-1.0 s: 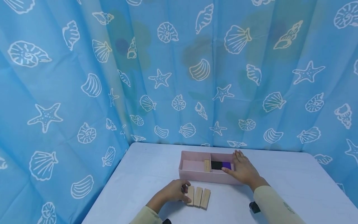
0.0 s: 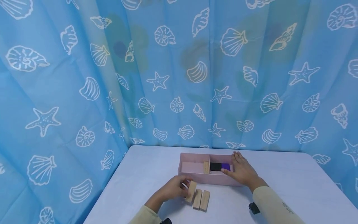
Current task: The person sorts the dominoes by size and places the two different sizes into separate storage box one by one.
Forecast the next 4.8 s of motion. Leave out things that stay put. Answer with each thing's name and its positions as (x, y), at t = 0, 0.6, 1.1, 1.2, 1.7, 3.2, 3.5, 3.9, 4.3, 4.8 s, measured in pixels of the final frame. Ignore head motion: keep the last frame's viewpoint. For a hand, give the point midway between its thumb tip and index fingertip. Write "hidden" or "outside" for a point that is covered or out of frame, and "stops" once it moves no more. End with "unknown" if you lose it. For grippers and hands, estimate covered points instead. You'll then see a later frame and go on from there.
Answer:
light wooden domino block: (191, 191) (192, 170) (196, 163) (197, 162) (200, 165) stops
left hand: (194, 184) (195, 165) (198, 158) (199, 158) (202, 161) (201, 161) (200, 159) (200, 161) (201, 171) (201, 182)

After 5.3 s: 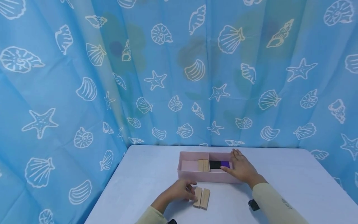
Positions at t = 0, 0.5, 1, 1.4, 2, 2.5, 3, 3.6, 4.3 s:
light wooden domino block: (197, 197) (198, 197) (197, 197) (198, 197) (197, 179) (195, 164) (194, 161) (197, 162) (195, 165)
left hand: (199, 188) (200, 192) (199, 192) (200, 189) (200, 175) (197, 160) (196, 157) (199, 160) (196, 165)

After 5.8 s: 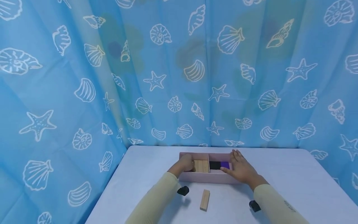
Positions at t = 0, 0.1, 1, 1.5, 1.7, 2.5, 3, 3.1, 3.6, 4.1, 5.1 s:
light wooden domino block: (205, 200) (205, 200) (205, 200) (205, 200) (205, 200) (206, 199) (205, 201) (205, 201) (202, 198) (194, 179) (191, 160)
left hand: (197, 164) (197, 164) (205, 164) (203, 174) (203, 180) (207, 194) (207, 196) (206, 195) (205, 190) (197, 172) (193, 155)

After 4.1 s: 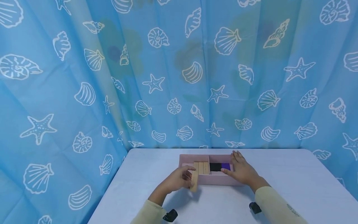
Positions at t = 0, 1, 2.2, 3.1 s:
light wooden domino block: (194, 181) (191, 161) (193, 168) hidden
left hand: (197, 174) (193, 156) (193, 164) unknown

